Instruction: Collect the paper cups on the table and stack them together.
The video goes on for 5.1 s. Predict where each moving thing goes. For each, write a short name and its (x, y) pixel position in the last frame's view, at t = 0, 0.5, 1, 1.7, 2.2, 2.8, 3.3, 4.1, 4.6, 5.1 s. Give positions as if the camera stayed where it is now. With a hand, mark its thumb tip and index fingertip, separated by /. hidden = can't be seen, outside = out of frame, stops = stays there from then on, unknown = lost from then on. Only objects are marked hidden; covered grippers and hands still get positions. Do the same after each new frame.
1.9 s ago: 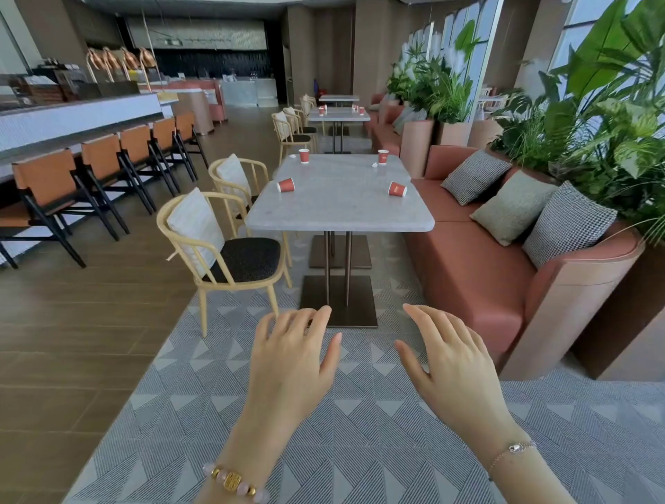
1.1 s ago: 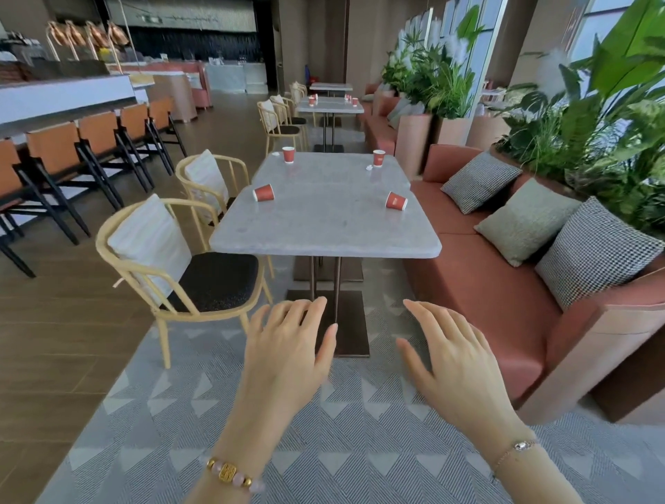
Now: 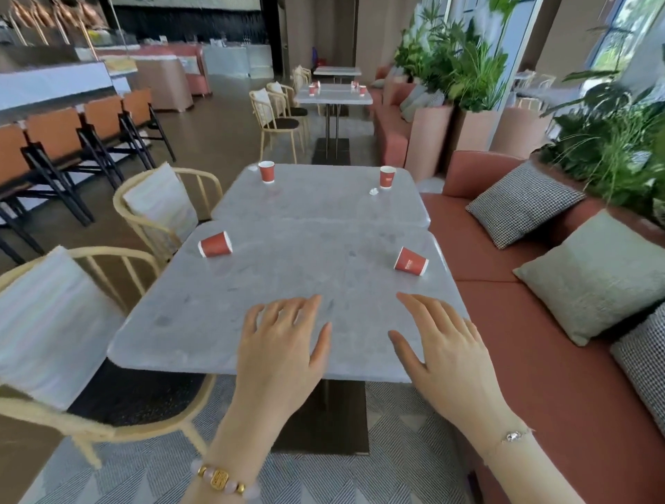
red paper cup: (410, 262) (410, 262) (410, 262) (410, 262) (406, 261) (404, 257) (398, 238) (332, 248) (241, 268) (213, 253)
left hand: (324, 325)/(311, 307) (345, 252)/(338, 249) (359, 239)/(354, 240) (382, 244)/(375, 248) (377, 246)/(370, 251) (368, 243)/(360, 249) (362, 232)/(353, 235) (289, 258)/(280, 255) (169, 296)/(164, 292) (138, 278)/(138, 277)
right hand: (397, 330)/(404, 301) (382, 257)/(391, 244) (384, 240)/(392, 234) (400, 250)/(404, 242) (404, 262)/(413, 246) (402, 259)/(410, 242) (391, 243)/(402, 222) (325, 262)/(332, 234) (225, 286)/(237, 253) (197, 269)/(208, 239)

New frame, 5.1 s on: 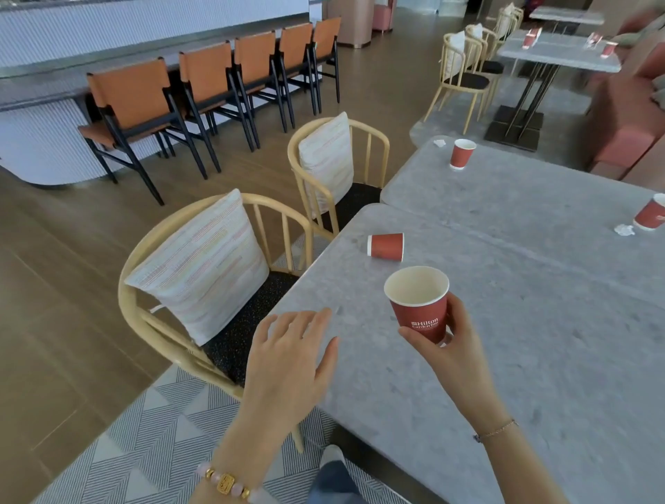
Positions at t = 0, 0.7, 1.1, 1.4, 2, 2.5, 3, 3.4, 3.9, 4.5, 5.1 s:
red paper cup: (419, 303) (423, 247) (425, 246) (428, 245) (436, 245) (438, 255) (414, 273) (401, 291) (391, 299) (397, 295) (409, 293)
red paper cup: (386, 246) (386, 246) (386, 246) (386, 246) (394, 249) (394, 221) (402, 209) (395, 232) (390, 249) (404, 270) (419, 264)
left hand: (332, 337)/(326, 318) (370, 252)/(362, 250) (379, 244)/(373, 244) (380, 248)/(380, 234) (387, 263)/(392, 233) (399, 235)/(390, 210) (407, 231)/(401, 201) (402, 256)/(397, 226) (393, 275)/(389, 244) (377, 238)/(382, 225) (362, 240)/(363, 226)
right hand: (400, 333)/(427, 291) (405, 270)/(431, 241) (407, 264)/(431, 242) (409, 260)/(434, 240) (418, 262)/(442, 244) (419, 271)/(444, 253) (395, 291)/(421, 268) (383, 300)/(410, 273) (371, 303)/(399, 278) (378, 301)/(409, 276) (386, 298)/(422, 270)

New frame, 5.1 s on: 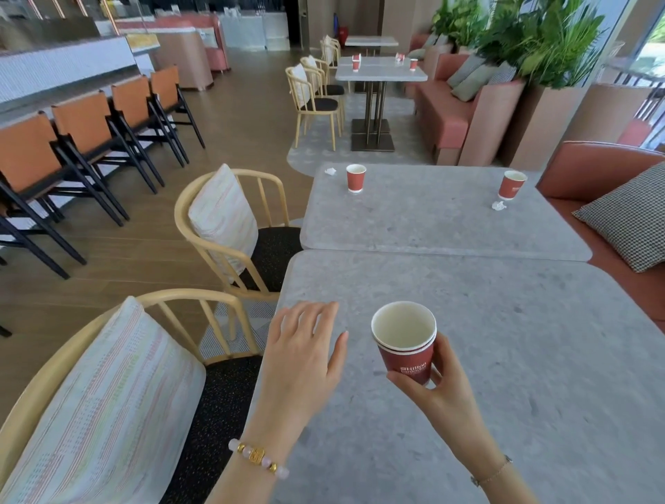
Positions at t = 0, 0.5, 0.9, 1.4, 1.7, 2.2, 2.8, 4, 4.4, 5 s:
red paper cup: (408, 363) (427, 389) (473, 439) outside outside hidden hidden outside outside (31, 154)
red paper cup: (404, 328) (426, 350) (469, 390) outside outside hidden hidden outside outside (34, 139)
left hand: (342, 332)/(331, 310) (355, 357)/(343, 327) (388, 424)/(367, 378) outside outside unknown
right hand: (388, 379)/(408, 332) (403, 404)/(430, 354) (443, 456)/(474, 393) outside outside unknown

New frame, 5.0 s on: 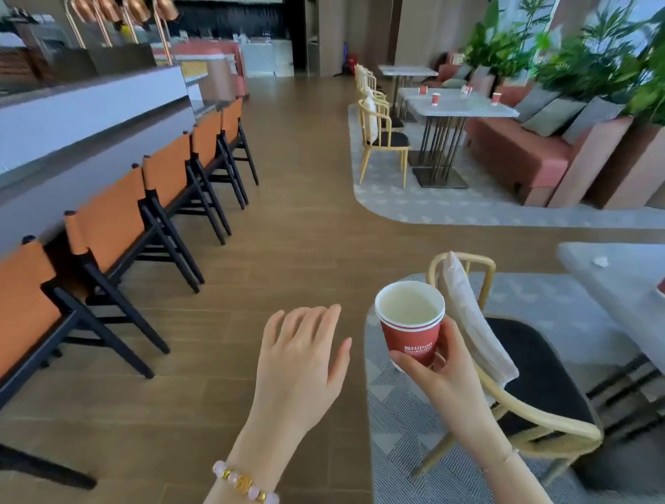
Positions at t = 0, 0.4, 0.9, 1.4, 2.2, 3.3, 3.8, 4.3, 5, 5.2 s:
red paper cup: (412, 343) (383, 239) (377, 185) (412, 155) (483, 138) (626, 167) outside outside outside (663, 212)
red paper cup: (410, 307) (386, 217) (382, 170) (417, 144) (494, 129) (647, 161) outside outside outside outside
left hand: (343, 337)/(332, 314) (338, 225)/(335, 217) (341, 172)/(342, 170) (384, 139)/(385, 137) (468, 123)/(474, 123) (617, 147)/(629, 153) outside outside outside outside
right hand: (388, 356)/(414, 309) (367, 246)/(388, 220) (364, 191)/(383, 175) (402, 158)/(418, 147) (472, 139)/(494, 132) (612, 168)/(641, 164) outside outside outside outside

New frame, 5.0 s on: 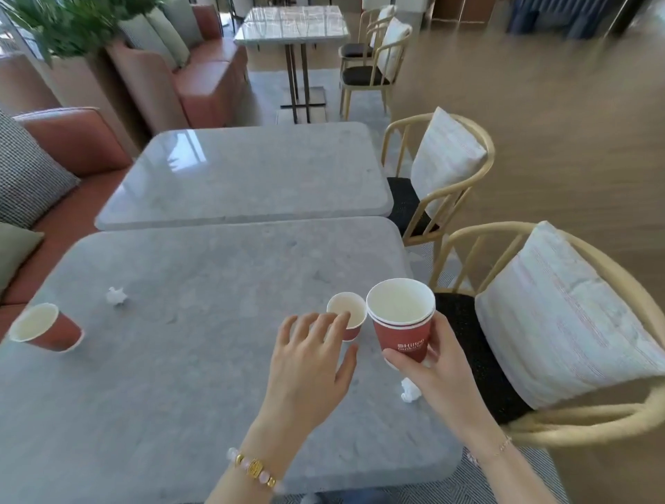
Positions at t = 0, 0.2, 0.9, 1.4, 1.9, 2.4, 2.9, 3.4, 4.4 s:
red paper cup: (403, 340) (406, 343) (406, 345) (414, 334) (412, 339) (379, 352) (366, 352) (369, 355) (357, 327)
red paper cup: (401, 303) (404, 309) (407, 314) (415, 306) (413, 310) (373, 323) (365, 334) (366, 338) (352, 310)
red paper cup: (347, 314) (347, 314) (347, 314) (346, 316) (344, 291) (338, 264) (347, 298) (364, 313) (348, 286)
left hand: (351, 344)/(344, 323) (353, 343)/(346, 324) (339, 348)/(320, 317) (360, 333)/(330, 300) (361, 307)/(336, 281) (348, 284)/(330, 258) (360, 327)/(340, 288) (349, 328)/(333, 282) (295, 311)/(286, 295)
right hand: (383, 357)/(404, 311) (386, 359)/(406, 316) (386, 356)/(407, 324) (395, 343)/(417, 314) (394, 349)/(415, 317) (365, 363)/(381, 328) (345, 358)/(363, 318) (347, 363)/(370, 320) (337, 342)/(355, 298)

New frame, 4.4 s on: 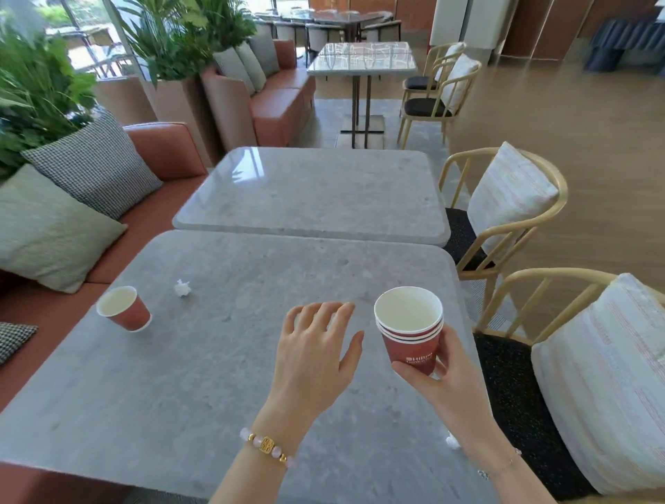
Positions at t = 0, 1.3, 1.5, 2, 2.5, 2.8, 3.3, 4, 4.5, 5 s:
red paper cup: (414, 355) (156, 437) (119, 440) (112, 374) (145, 324) (141, 321) (136, 317) (147, 320) (140, 329) (130, 327)
red paper cup: (410, 337) (152, 414) (116, 417) (110, 357) (143, 311) (140, 309) (139, 305) (151, 308) (141, 317) (135, 314)
red paper cup: (408, 312) (133, 392) (94, 396) (91, 336) (130, 291) (129, 289) (133, 285) (147, 287) (134, 296) (125, 304)
red paper cup: (125, 309) (125, 309) (125, 309) (125, 309) (125, 309) (125, 309) (125, 309) (125, 295) (83, 244) (108, 276)
left hand: (355, 328)/(346, 312) (35, 460)/(45, 428) outside (12, 397)/(17, 378) (83, 340)/(85, 328) (96, 336)/(100, 325) (129, 326)/(101, 308) (132, 303)/(116, 286) (76, 262)/(72, 235) (93, 297)/(102, 267)
right hand: (391, 367)/(415, 325) (135, 463)/(151, 408) (92, 470)/(120, 407) (90, 396)/(112, 353) (127, 342)/(145, 310) (123, 337)/(143, 306) (121, 330)/(142, 299) (132, 332)/(155, 302) (127, 339)/(146, 308) (116, 334)/(136, 302)

